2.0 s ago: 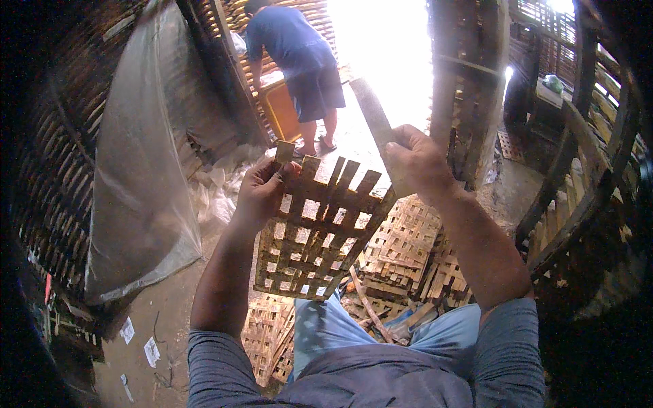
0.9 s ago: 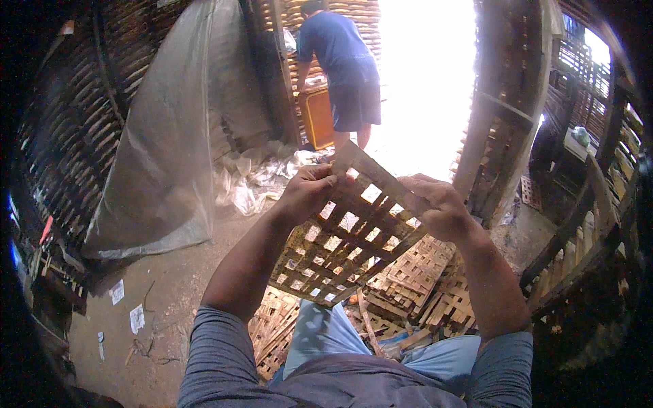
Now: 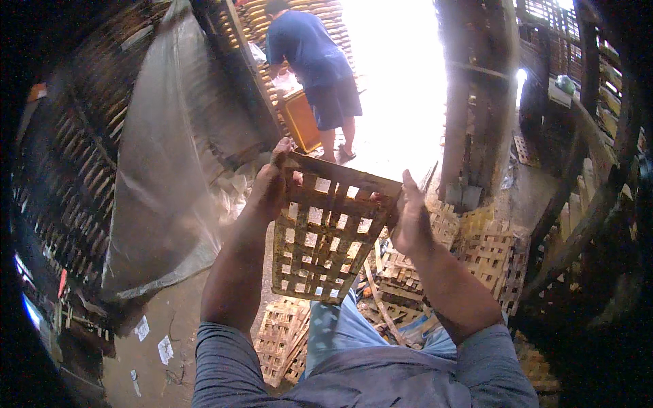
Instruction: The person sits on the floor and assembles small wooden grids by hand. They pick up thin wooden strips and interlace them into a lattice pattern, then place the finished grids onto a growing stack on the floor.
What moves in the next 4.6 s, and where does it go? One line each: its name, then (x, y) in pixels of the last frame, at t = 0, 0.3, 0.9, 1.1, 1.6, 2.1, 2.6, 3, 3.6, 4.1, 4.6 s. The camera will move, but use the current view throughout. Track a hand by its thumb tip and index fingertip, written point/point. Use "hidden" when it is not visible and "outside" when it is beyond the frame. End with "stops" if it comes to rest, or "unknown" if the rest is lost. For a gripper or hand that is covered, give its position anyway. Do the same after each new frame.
woven bamboo grid: (326, 230) (327, 229) (307, 212) (257, 223) (277, 331) (289, 308) stops
flat bamboo strip: (343, 174) (342, 176) (345, 128) hidden hidden hidden hidden hidden hidden hidden hidden
yellowish woven bamboo grid: (423, 240) (423, 240) (423, 240) (423, 240) (423, 240) (423, 240) (428, 207) (426, 198) (420, 191) (433, 204) (417, 193)
left hand: (282, 145)/(300, 166) (284, 146)/(297, 158) (274, 256)/(278, 237) (245, 269)/(249, 257) (285, 347)/(268, 340) (334, 301)/(316, 282) (334, 299)/(317, 283) (331, 301)/(316, 286) (335, 298)/(321, 283) (336, 297)/(323, 281) (388, 242)/(391, 238)
right hand: (409, 171)/(382, 175) (400, 173)/(379, 178) (411, 135)/(387, 143) (393, 142)/(385, 131) (447, 249)/(448, 247) (438, 280)/(439, 281) (428, 278)/(440, 281) (430, 272)/(439, 273) (456, 248)/(458, 243) (476, 236)/(481, 232) (456, 241)/(453, 229)

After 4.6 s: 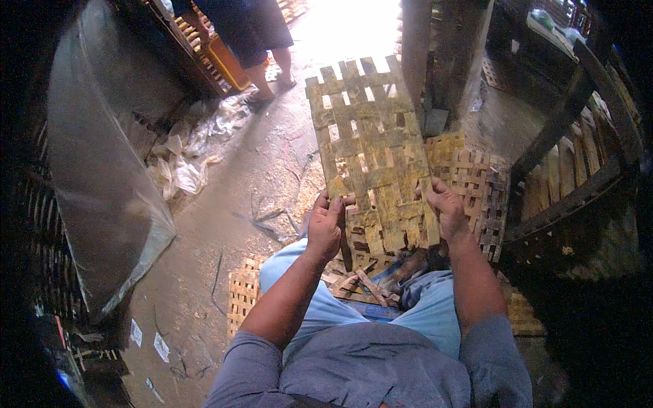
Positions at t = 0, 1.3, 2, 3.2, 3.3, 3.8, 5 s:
yellowish woven bamboo grid: (371, 153) (390, 180) (388, 182) (388, 187) (386, 188) (396, 186) (373, 192)
left hand: (338, 199)/(342, 191) (342, 202)/(344, 211) (348, 200)/(346, 198) (342, 199)/(344, 218) (341, 200)/(343, 216) (341, 204)/(322, 181) (330, 185)/(322, 162)
right hand: (430, 191)/(424, 172) (423, 185)/(427, 162) (421, 184)/(426, 163) (419, 180)/(429, 159) (419, 180)/(430, 160) (426, 177)/(433, 159) (395, 255)/(393, 202)

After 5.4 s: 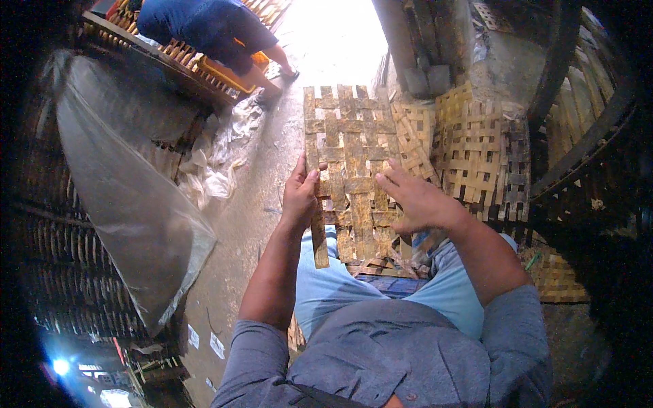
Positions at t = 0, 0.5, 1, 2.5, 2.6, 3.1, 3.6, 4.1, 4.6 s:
yellowish woven bamboo grid: (354, 173) (350, 180) (297, 198) (269, 177) (267, 168) (289, 172) (303, 207) (297, 212) (295, 222)
flat bamboo strip: hidden hidden hidden (439, 223) (439, 199) (429, 81) (317, 91) (323, 114) (319, 142)
left hand: (316, 172)/(309, 152) (313, 175)/(307, 155) (254, 203)/(260, 196) (258, 191)/(260, 191) (249, 187)/(253, 185) (236, 153)/(251, 166) (250, 159)/(264, 177) (250, 170)/(264, 188) (279, 186)/(262, 183)
right hand: (398, 224)/(383, 175) (398, 221)/(379, 175) (340, 181)/(328, 167) (422, 199)/(422, 193) (429, 183)/(432, 174) (433, 6)/(423, 17) (276, 42)/(263, 27) (281, 76)/(284, 62) (288, 103)/(284, 95)

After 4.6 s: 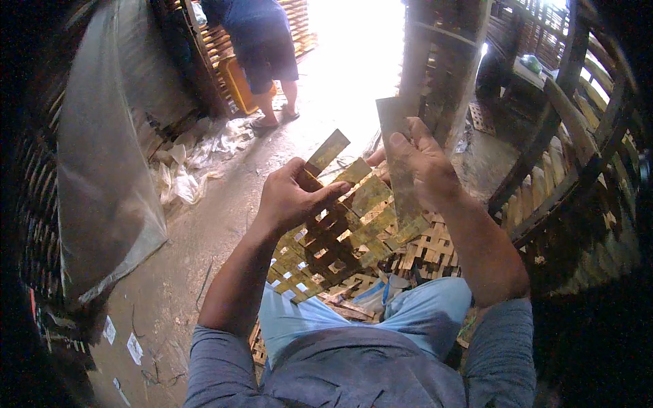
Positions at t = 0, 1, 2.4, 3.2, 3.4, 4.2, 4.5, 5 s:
yellowish woven bamboo grid: (337, 222) (337, 225) (347, 205) (305, 136) (333, 121) (351, 233) (345, 240) (344, 240)
flat bamboo strip: (400, 165) (380, 168) (351, 134) (208, 126) (247, 160) (360, 278) (355, 284) (350, 280)
left hand: (341, 189)/(313, 184) (343, 188)/(322, 185) (283, 135)/(288, 130) (204, 164)/(219, 161) (247, 194)/(262, 185) (317, 211)/(320, 213) (315, 215)/(318, 219) (315, 215)/(319, 219)
right hand: (397, 134)/(385, 128) (364, 153)/(349, 143) (403, 153)/(412, 126) (442, 168)/(462, 161) (405, 178)/(398, 168) (374, 211)/(387, 190) (370, 215)/(380, 203) (368, 206)/(367, 210)

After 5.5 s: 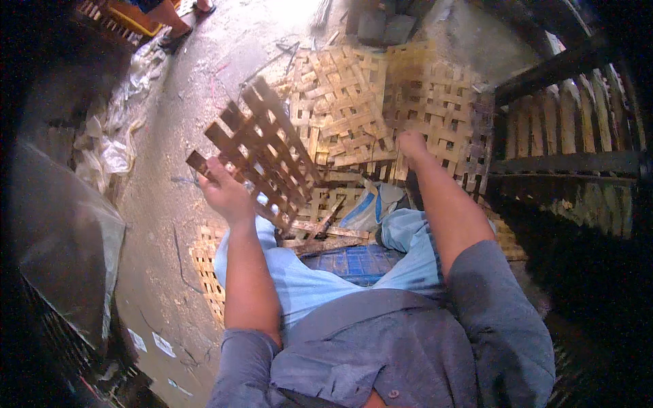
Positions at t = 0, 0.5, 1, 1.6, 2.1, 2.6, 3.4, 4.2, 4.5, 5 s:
yellowish woven bamboo grid: (263, 153) (247, 153) (236, 154) (223, 164) (226, 165) (227, 162) (223, 169) (224, 169) (235, 167) (259, 166)
flat bamboo strip: (332, 231) (332, 231) (332, 231) (332, 231) (332, 231) (294, 232) (298, 240) (337, 203) (364, 182) (437, 113)
thin reddish bamboo strip: (326, 219) (326, 219) (326, 219) (326, 205) (342, 203) (342, 203) (342, 203) hidden hidden hidden
left hand: (211, 162)/(220, 162) (202, 172)/(208, 172) (193, 178)/(200, 177) (180, 188)/(190, 188) (184, 190)/(191, 189) (186, 188)/(197, 189) (183, 192)/(194, 189) (179, 189)/(192, 183) (176, 185)/(190, 176) (160, 155)/(176, 150)
right hand: (394, 140)/(394, 140) (358, 199)/(364, 194) (354, 222)/(350, 213) (366, 196)/(365, 191) (326, 244)/(319, 240) (336, 248)/(334, 242) (345, 257)/(348, 254) (375, 204)/(379, 199) (401, 172)/(406, 166) (428, 111)/(415, 101)

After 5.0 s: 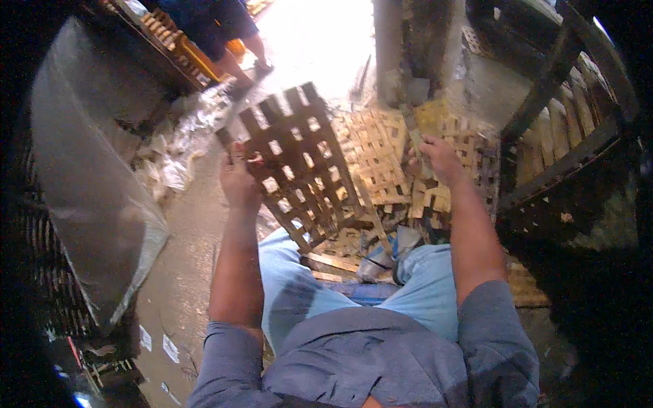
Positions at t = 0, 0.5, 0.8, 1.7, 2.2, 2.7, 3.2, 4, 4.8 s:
yellowish woven bamboo grid: (296, 168) (337, 176) (331, 190) (316, 191) (315, 194) (315, 200) (309, 202) (325, 209) (342, 219)
flat bamboo strip: (416, 138) (420, 92) (413, 109) (385, 96) (381, 101) (371, 112) (365, 121) (394, 143) (399, 163)
left hand: (237, 145)/(246, 148) (282, 96)/(289, 109) (286, 104)/(291, 116) (292, 115)/(282, 128) (293, 122)/(281, 137) (290, 129)/(275, 143) (287, 133)/(276, 145) (315, 150)/(298, 151) (347, 164)/(331, 150)
right hand: (419, 143)/(412, 138) (443, 126)/(437, 115) (436, 137)/(429, 127) (410, 137)/(400, 125) (413, 144)/(398, 128) (406, 150)/(389, 132) (403, 154)/(387, 134) (411, 159)/(389, 127) (404, 156)/(379, 140)

